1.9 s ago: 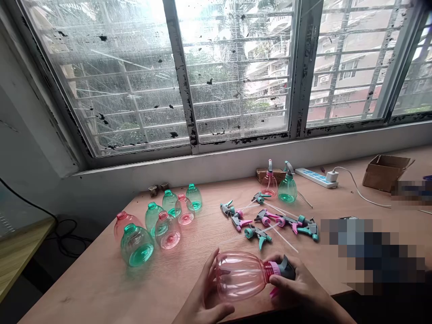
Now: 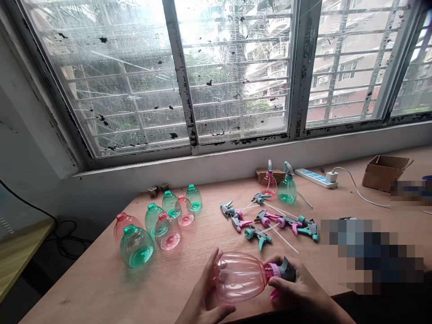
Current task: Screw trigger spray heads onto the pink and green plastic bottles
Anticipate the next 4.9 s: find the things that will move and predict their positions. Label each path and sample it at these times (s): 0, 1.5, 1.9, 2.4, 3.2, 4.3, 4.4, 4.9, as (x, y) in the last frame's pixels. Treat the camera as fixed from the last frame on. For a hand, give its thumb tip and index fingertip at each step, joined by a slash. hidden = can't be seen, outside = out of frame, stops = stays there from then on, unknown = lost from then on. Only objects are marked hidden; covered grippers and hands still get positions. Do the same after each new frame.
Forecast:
left hand: (232, 310)/(217, 251) (224, 303)/(220, 254) (229, 307)/(216, 251) (227, 312)/(218, 251) (227, 316)/(217, 252) (229, 307)/(217, 252) (229, 306)/(217, 253) (220, 298)/(216, 252)

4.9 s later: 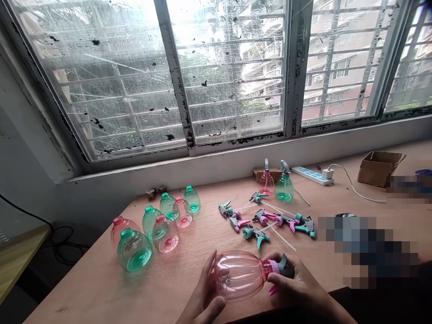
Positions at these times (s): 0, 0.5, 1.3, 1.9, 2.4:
left hand: (218, 300)/(214, 253) (227, 314)/(218, 257) (229, 318)/(217, 255) (223, 311)/(218, 256) (223, 316)/(214, 254)

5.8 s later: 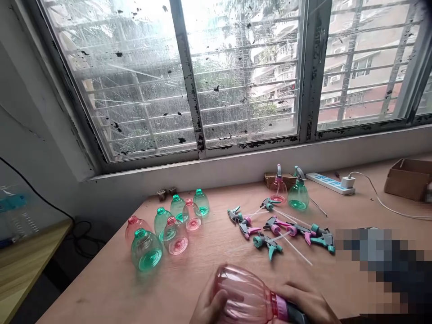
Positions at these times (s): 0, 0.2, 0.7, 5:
pink plastic bottle: (243, 295) (241, 296) (232, 299) (306, 206)
gray and pink spray head: (294, 313) (291, 299) (283, 311) (313, 184)
left hand: (221, 293)/(228, 265) outside/(221, 264) (225, 292)/(219, 268) (240, 297)/(234, 261)
right hand: (276, 323)/(266, 296) (273, 310)/(269, 307) (264, 317)/(263, 308) (314, 201)/(319, 200)

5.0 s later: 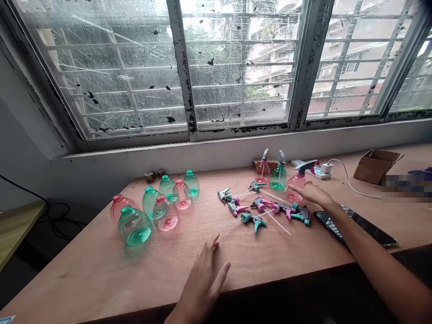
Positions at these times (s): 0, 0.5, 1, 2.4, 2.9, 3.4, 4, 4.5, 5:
pink plastic bottle: (165, 214) (165, 214) (165, 214) (216, 242) (219, 243) (219, 243) (213, 239) (221, 242) (218, 241)
gray and pink spray head: (261, 204) (261, 204) (261, 204) (261, 204) (255, 197) (338, 221) (286, 214) (296, 186) (299, 189)
left hand: (226, 264)/(222, 235) (228, 268)/(226, 242) (192, 220)/(189, 206) (224, 253)/(208, 223) (226, 259)/(210, 223) (228, 261)/(211, 223) (222, 251)/(204, 225) (226, 257)/(213, 223) (225, 255)/(211, 224)
right hand: (295, 185)/(299, 184) (284, 184)/(292, 185) (291, 199)/(312, 187) (270, 226)/(265, 214) (284, 220)/(276, 217) (295, 230)/(289, 229) (294, 213)/(279, 217) (283, 186)/(272, 185) (286, 193)/(273, 193)

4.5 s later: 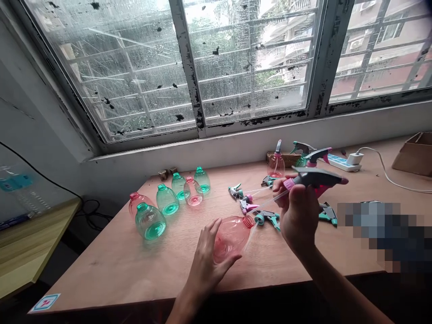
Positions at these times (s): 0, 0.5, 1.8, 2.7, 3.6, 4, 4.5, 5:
pink plastic bottle: (231, 238) (229, 237) (221, 236) (240, 244) (243, 244) (243, 246) (241, 252) (241, 248)
gray and pink spray head: (315, 181) (317, 185) (263, 222) (281, 246) stops
left hand: (236, 253)/(222, 220) (236, 251)/(221, 220) (228, 246)/(202, 216) (240, 265)/(222, 220) (241, 273)/(220, 220) (229, 270)/(218, 224) (238, 276)/(226, 229) (235, 266)/(225, 227)
right hand: (298, 182)/(285, 180) (301, 190)/(286, 189) (266, 222)/(256, 222) (267, 248)/(264, 244) (269, 251)/(270, 247) (269, 255)/(269, 250) (269, 258)/(270, 251) (269, 254)/(271, 249)

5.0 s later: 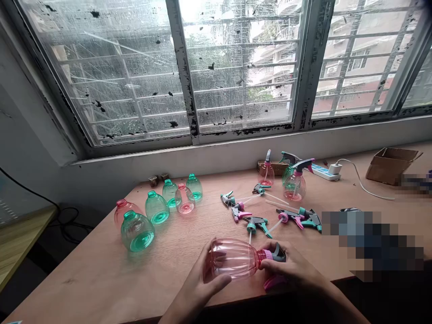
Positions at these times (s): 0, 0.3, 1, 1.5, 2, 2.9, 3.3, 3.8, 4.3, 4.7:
pink plastic bottle: (234, 258) (235, 256) (235, 259) (236, 257) (237, 255) (237, 255) (237, 252) (237, 249) (238, 249) (238, 253)
left hand: (228, 277)/(217, 236) (228, 283)/(210, 232) (230, 286)/(219, 237) (225, 277)/(216, 237) (229, 283)/(217, 237) (231, 286)/(213, 233) (224, 270)/(219, 233) (224, 271)/(217, 234) (224, 268)/(217, 234) (218, 263)/(218, 236)

